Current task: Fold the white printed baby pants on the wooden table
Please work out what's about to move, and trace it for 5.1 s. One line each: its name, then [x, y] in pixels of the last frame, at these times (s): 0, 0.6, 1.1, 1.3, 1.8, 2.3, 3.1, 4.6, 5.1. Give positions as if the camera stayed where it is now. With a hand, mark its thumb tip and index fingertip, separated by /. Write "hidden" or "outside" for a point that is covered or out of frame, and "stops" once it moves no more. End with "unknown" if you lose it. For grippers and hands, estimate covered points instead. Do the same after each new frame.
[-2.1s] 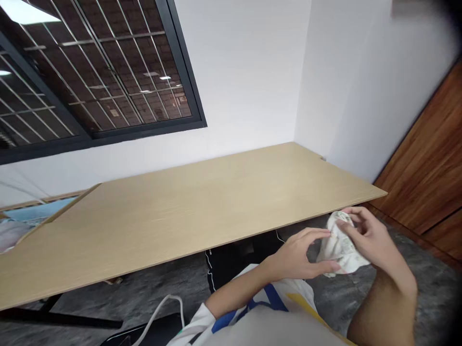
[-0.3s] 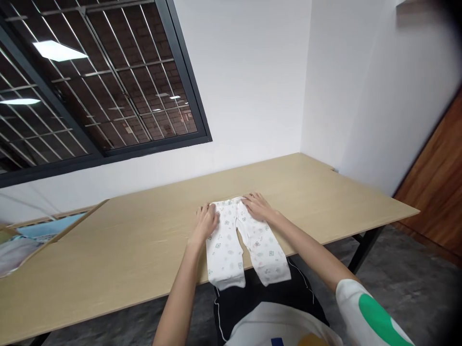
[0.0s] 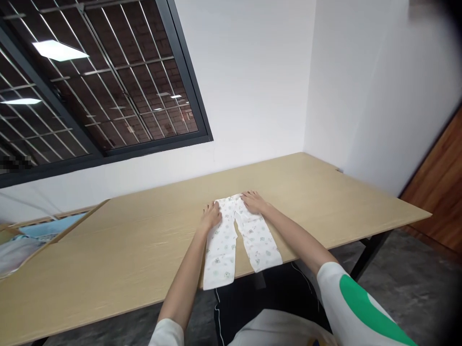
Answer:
white printed baby pants: [238, 234] [241, 225] [237, 227] [237, 228] [226, 232] [223, 232] [224, 235] [227, 249] [226, 233]
left hand: [220, 212]/[219, 205] [249, 219]/[246, 219] [279, 245]/[276, 249] [270, 244]/[271, 252] [223, 256]/[224, 269] [226, 270]/[219, 263] [237, 282]/[233, 264] [222, 302]/[225, 288] [237, 263]/[231, 249]
right hand: [246, 202]/[241, 200] [249, 198]/[246, 195] [249, 197]/[247, 194] [246, 194]/[245, 190] [218, 194]/[218, 188] [195, 218]/[195, 211] [213, 241]/[207, 231] [238, 288]/[237, 294] [224, 215]/[223, 215]

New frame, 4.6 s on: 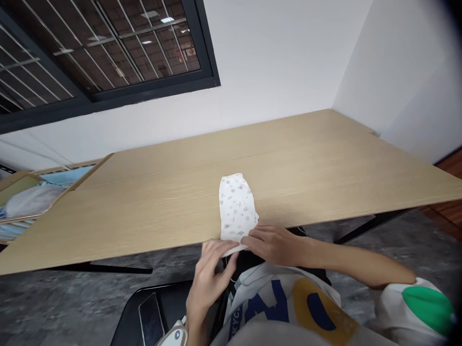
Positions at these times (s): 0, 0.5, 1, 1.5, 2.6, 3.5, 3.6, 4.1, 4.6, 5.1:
white printed baby pants: [238, 210] [235, 194] [235, 194] [236, 194] [243, 211] [240, 202] [240, 202] [244, 204] [242, 201] [243, 198]
left hand: [232, 255]/[237, 245] [246, 222]/[239, 209] [250, 223]/[241, 213] [251, 223]/[243, 209] [239, 233]/[238, 229] [243, 212]/[238, 198] [246, 213]/[240, 199] [248, 219]/[236, 202] [232, 211]/[233, 204] [241, 212]/[234, 203]
right hand: [249, 245]/[246, 249] [232, 176]/[231, 176] [221, 221]/[209, 211] [226, 198]/[219, 189] [259, 222]/[254, 219] [246, 203]/[238, 193] [247, 207]/[237, 197] [254, 214]/[247, 195] [254, 198]/[248, 194] [241, 183]/[240, 176]

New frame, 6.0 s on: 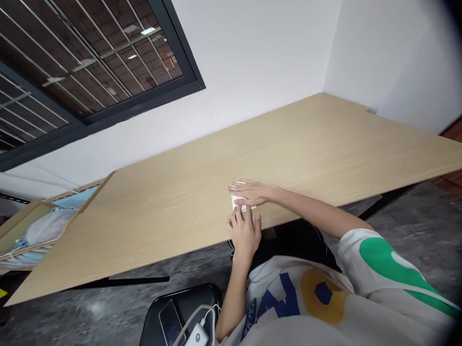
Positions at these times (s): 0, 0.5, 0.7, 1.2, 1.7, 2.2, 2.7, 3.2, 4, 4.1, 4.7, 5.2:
white printed baby pants: [242, 198] [242, 196] [243, 197] [297, 213] [396, 249] [393, 242] [362, 224] [357, 222] [267, 207] [255, 202] [243, 190] [244, 188]
left hand: [256, 217]/[249, 206] [239, 212]/[232, 205] [237, 208]/[233, 206] [288, 224]/[289, 219] [397, 284]/[391, 243] [403, 280]/[394, 236] [365, 247]/[361, 217] [353, 233]/[358, 218] [219, 180]/[219, 170] [202, 172]/[205, 169] [223, 172]/[221, 168] [251, 179]/[246, 179]
right hand: [235, 203]/[227, 193] [240, 185]/[237, 177] [241, 186]/[242, 181] [296, 196]/[297, 198] [397, 215]/[399, 216] [389, 210]/[381, 209] [362, 242]/[355, 205] [355, 234]/[343, 209] [320, 169]/[320, 157] [293, 156]/[286, 156] [256, 157]/[247, 159] [255, 156]/[249, 153]

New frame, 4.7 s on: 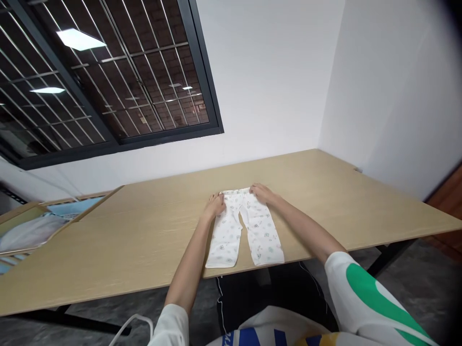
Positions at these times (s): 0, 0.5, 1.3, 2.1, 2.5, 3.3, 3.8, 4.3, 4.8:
white printed baby pants: [243, 223] [245, 221] [242, 219] [226, 227] [226, 228] [228, 228] [226, 221] [226, 222] [227, 229]
left hand: [228, 202]/[226, 198] [252, 212]/[247, 212] [276, 244]/[275, 254] [208, 258]/[210, 267] [211, 254]/[209, 264] [207, 261]/[208, 271] [233, 262]/[231, 257] [231, 269]/[234, 269] [233, 268]/[235, 261]
right hand: [259, 193]/[251, 194] [258, 192]/[253, 189] [255, 187]/[255, 184] unknown

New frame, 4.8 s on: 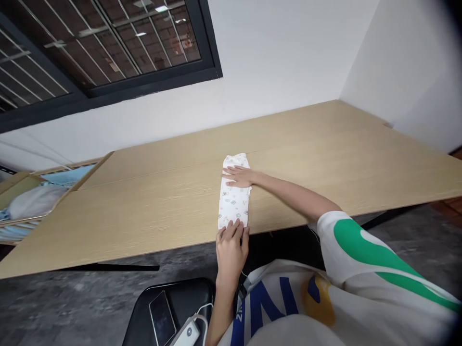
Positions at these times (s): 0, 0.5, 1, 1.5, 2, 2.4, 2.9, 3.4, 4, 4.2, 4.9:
white printed baby pants: [235, 194] [236, 193] [244, 194] [249, 206] [244, 192] [244, 189] [245, 191] [245, 194] [257, 208] [258, 204] [254, 196]
left hand: [245, 231]/[246, 224] [250, 226]/[250, 221] [243, 236]/[250, 229] [238, 248]/[240, 243] [258, 221]/[252, 208] [259, 221]/[252, 210] [260, 221]/[252, 208] [244, 215]/[246, 208] [253, 232]/[250, 222] [248, 217]/[247, 216] [256, 209]/[254, 193]
right hand: [227, 185]/[221, 176] [228, 169]/[224, 162] [252, 232]/[250, 224] [262, 240]/[256, 238] [239, 173]/[238, 173] [233, 215]/[221, 204] [233, 203]/[224, 194] [240, 188]/[234, 179] [273, 215]/[267, 214] [272, 203]/[269, 203] [261, 205]/[251, 191]

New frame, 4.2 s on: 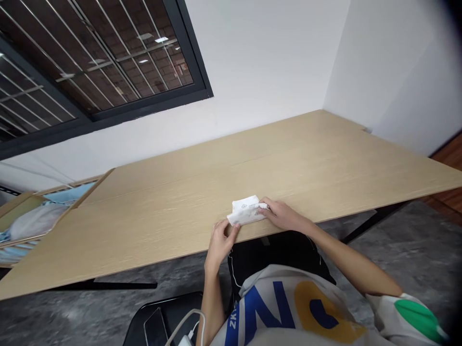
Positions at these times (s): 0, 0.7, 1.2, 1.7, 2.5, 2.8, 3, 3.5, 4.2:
white printed baby pants: [247, 210] [243, 204] [248, 209] [250, 207] [243, 202] [245, 197] stops
left hand: [238, 224]/[238, 224] [246, 216]/[244, 200] [255, 222]/[242, 203] [256, 222]/[240, 201] [234, 213]/[232, 206] [242, 212]/[232, 203] [248, 215]/[239, 204] [255, 217]/[249, 208] [251, 216]/[243, 206]
right hand: [259, 209]/[257, 209] [249, 212]/[240, 199] [255, 218]/[247, 201] [264, 212]/[247, 201] [251, 192]/[246, 186] [242, 183]/[241, 175] [242, 180]/[238, 172] [239, 207]/[230, 204] [246, 192]/[244, 185]

